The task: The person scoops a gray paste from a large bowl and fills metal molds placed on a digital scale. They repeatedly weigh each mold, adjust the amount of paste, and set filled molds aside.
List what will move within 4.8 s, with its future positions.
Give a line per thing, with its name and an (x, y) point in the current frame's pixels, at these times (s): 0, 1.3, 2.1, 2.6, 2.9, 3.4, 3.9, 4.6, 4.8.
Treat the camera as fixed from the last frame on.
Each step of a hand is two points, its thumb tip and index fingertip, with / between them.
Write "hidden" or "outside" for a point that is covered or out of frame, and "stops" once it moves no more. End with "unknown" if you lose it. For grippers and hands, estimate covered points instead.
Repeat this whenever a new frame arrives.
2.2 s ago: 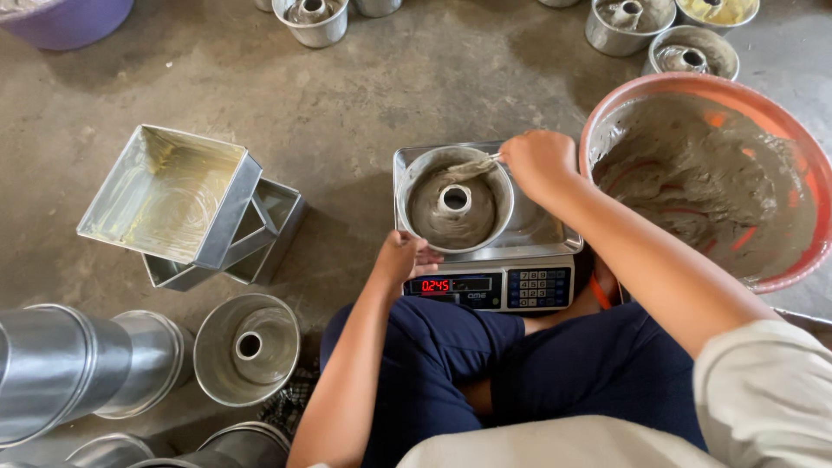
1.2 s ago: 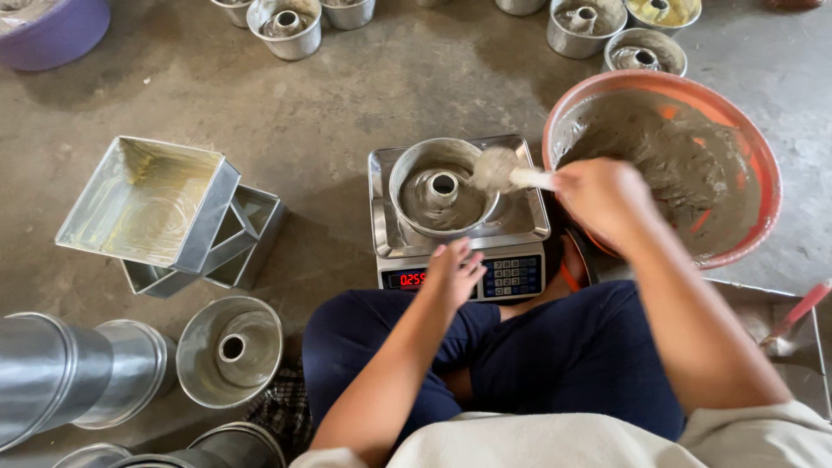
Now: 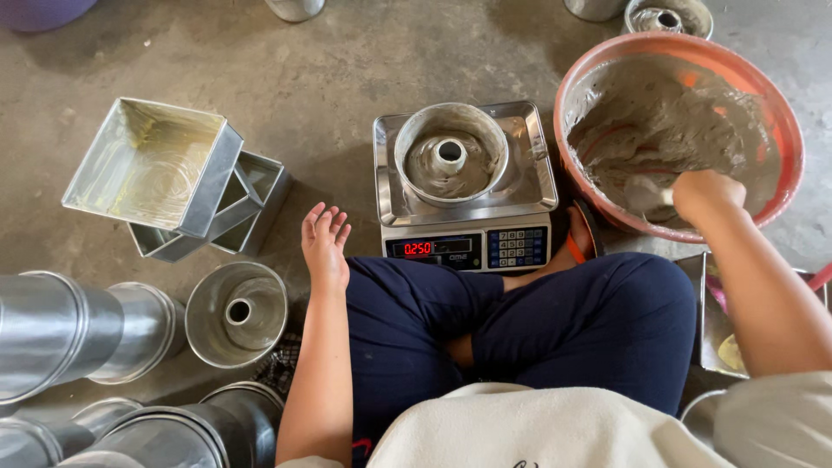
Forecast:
paste-covered plastic spoon: (650, 195) (489, 121) (489, 118) (491, 155) (493, 159) (680, 189) (643, 191) (481, 135) (485, 132)
left hand: (326, 215)/(323, 205) (408, 187)/(396, 179) (417, 176)/(405, 173) (424, 190)/(418, 192) (470, 216)/(461, 207) (370, 217)/(373, 209) (376, 212)/(378, 206) (410, 185)/(390, 177) (414, 185)/(389, 174)
right hand: (684, 199)/(685, 198) (533, 125)/(523, 126) (525, 121)/(515, 125) (512, 146)/(521, 151) (539, 160)/(536, 164) (704, 194)/(711, 196) (667, 189)/(680, 191) (508, 174)/(504, 164) (511, 172)/(506, 164)

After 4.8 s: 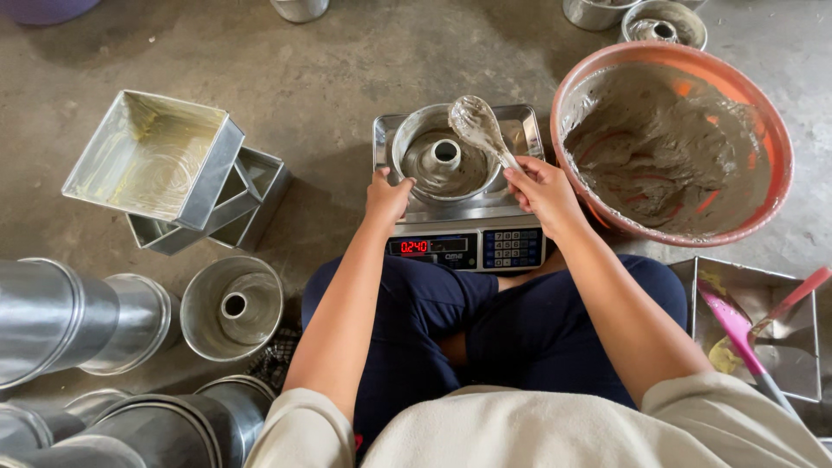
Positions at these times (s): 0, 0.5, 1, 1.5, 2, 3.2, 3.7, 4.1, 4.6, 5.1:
paste-covered plastic spoon: (484, 131) (517, 142) (523, 151) (513, 139) (493, 153) (657, 180) (629, 172) (516, 103) (499, 68) (515, 73)
round metal tube mold: (445, 153) (445, 153) (445, 153) (450, 156) (455, 157) (450, 156) (450, 156) (448, 157) (310, 79) (564, 27)
left hand: (412, 183)/(388, 171) (409, 182)/(392, 174) (407, 180)/(391, 173) (425, 190)/(419, 191) (420, 182)/(410, 179) (351, 209)/(355, 199) (368, 199)/(370, 194) (421, 183)/(405, 180) (298, 123)/(286, 123) (494, 79)/(490, 72)
right hand: (508, 172)/(504, 164) (529, 184)/(526, 175) (537, 192)/(535, 182) (545, 164)/(545, 156) (520, 160)/(516, 160) (681, 186)/(685, 192) (651, 174)/(662, 178) (537, 142)/(529, 143) (516, 111)/(508, 111) (530, 110)/(522, 110)

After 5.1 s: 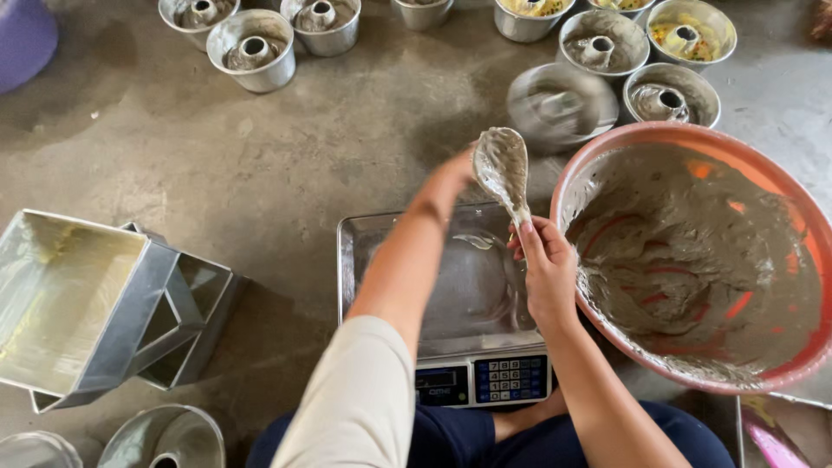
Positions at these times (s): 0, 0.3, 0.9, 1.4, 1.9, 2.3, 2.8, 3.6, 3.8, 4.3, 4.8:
paste-covered plastic spoon: (507, 179) (517, 187) (286, 315) (255, 364) (438, 300) (620, 285) (653, 238) (626, 187) (598, 267) (617, 285) (605, 265)
round metal tube mold: (562, 107) (645, 103) stops
round metal tube mold: (164, 448) (164, 448) (164, 448) (188, 387) (268, 371) (497, 363) (509, 291) (485, 286) (481, 286) (509, 297) (506, 299)
left hand: (484, 157)/(479, 148) (494, 182)/(501, 153) (217, 422)/(198, 417) (219, 405)/(235, 399) (250, 445)/(256, 435) (430, 421)/(406, 369) (447, 329)/(456, 309) (425, 318)/(436, 300) (423, 321)/(432, 301) (450, 330)/(453, 306) (451, 333)/(447, 309)
right hand: (526, 226)/(516, 222) (533, 236)/(524, 230) (336, 367)/(331, 355) (309, 419)/(307, 399) (472, 369)/(455, 356) (622, 349)/(605, 347) (702, 275)/(689, 261) (670, 199)/(647, 188) (645, 263)/(624, 256) (671, 298)/(655, 292) (633, 289)/(625, 287)

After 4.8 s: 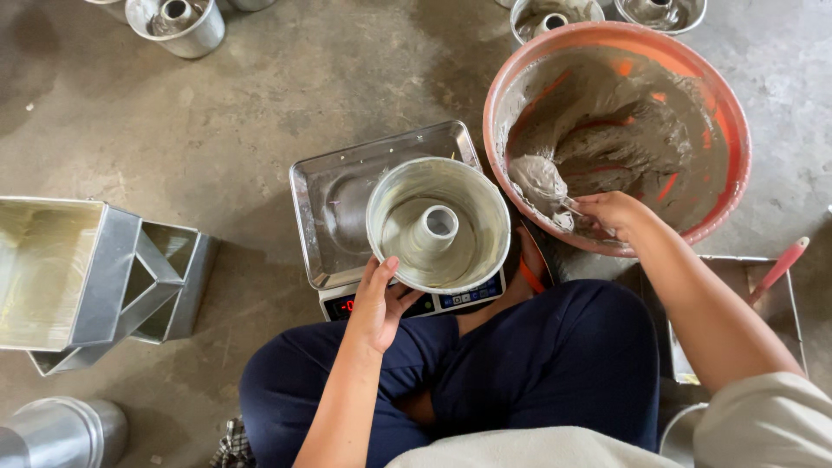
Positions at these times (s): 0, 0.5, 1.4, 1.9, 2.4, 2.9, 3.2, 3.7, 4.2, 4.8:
paste-covered plastic spoon: (547, 189) (601, 97) (580, 113) (617, 183) (535, 175) (501, 136) (502, 134) (601, 147) (547, 170) (591, 185)
round metal tube mold: (438, 224) (542, 198) (527, 191) (439, 186) (423, 182) (494, 185) (487, 187) (472, 186) (418, 194) (423, 202)
left hand: (391, 260)/(392, 244) (492, 211)/(478, 210) (490, 215)/(465, 210) (396, 230)/(407, 226) (398, 236)/(393, 220) (465, 225)/(462, 224) (452, 230)/(449, 223) (441, 238)/(439, 223) (382, 244)/(387, 239) (383, 249)/(389, 245)
right hand: (573, 205)/(568, 206) (674, 117)/(662, 104) (648, 132)/(640, 122) (650, 196)/(641, 197) (561, 191)/(551, 191) (565, 133)/(553, 128) (589, 133)/(557, 125) (633, 171)/(625, 162) (601, 173)/(587, 172) (622, 175)/(618, 176)

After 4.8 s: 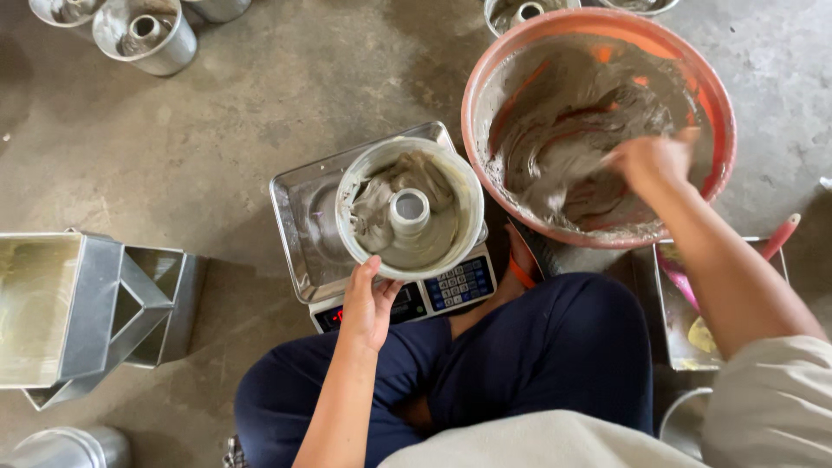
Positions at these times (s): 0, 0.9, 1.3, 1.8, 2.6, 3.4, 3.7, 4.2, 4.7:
paste-covered plastic spoon: (582, 173) (527, 167) (498, 116) (445, 163) (606, 196) (475, 146) (401, 206) (607, 194) (362, 229)
round metal tube mold: (410, 208) (419, 202) (458, 185) (434, 199) (389, 208) stops
left hand: (372, 260)/(378, 254) (391, 260)/(391, 247) (439, 242)/(438, 230) (428, 267)/(400, 249) (343, 282)/(328, 266) (314, 287)/(299, 272) (308, 289)/(293, 276) (325, 289)/(314, 272) (364, 251)/(358, 237)
right hand: (614, 161)/(610, 162) (554, 183)/(545, 185) (567, 129)/(568, 124) (507, 163)/(488, 152) (637, 188)/(635, 187) (520, 204)/(511, 190) (444, 228)/(442, 219) (612, 177)/(625, 175) (394, 218)/(399, 223)

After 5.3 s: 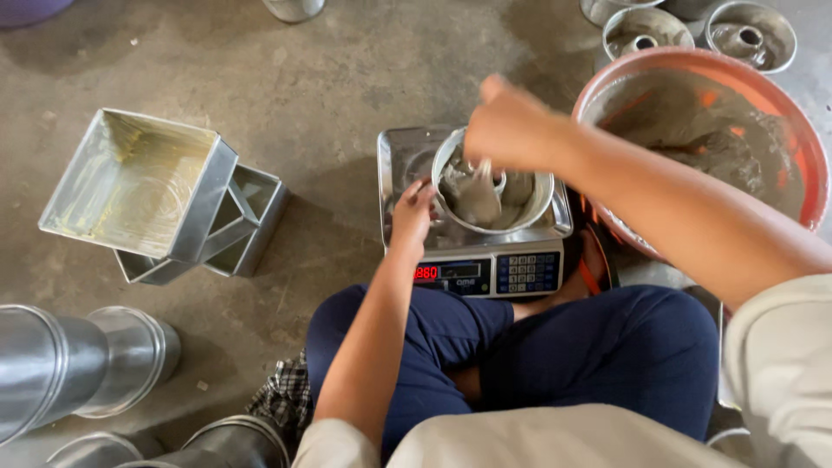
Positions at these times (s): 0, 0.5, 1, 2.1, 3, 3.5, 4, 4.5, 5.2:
paste-covered plastic spoon: (480, 189) (475, 144) (476, 140) (482, 146) (551, 110) (562, 99) (558, 119) (465, 178) (467, 211)
round metal tube mold: (491, 179) (478, 184) (468, 185) (466, 174) (359, 100) outside outside hidden hidden
left hand: (434, 195)/(434, 183) (441, 224)/(433, 218) (432, 227)/(424, 221) (427, 205)/(415, 205) (335, 145)/(330, 141) (475, 64)/(465, 30) (456, 154)/(455, 126) (311, 381)/(301, 370) (327, 348)/(306, 333)
right hand: (493, 173)/(487, 166) (499, 120)/(507, 109) (492, 119)/(509, 112) (512, 150)/(512, 149) (585, 150)/(585, 131) (596, 142)/(596, 126) (586, 163)/(589, 152) (488, 229)/(492, 223) (496, 266)/(498, 255)

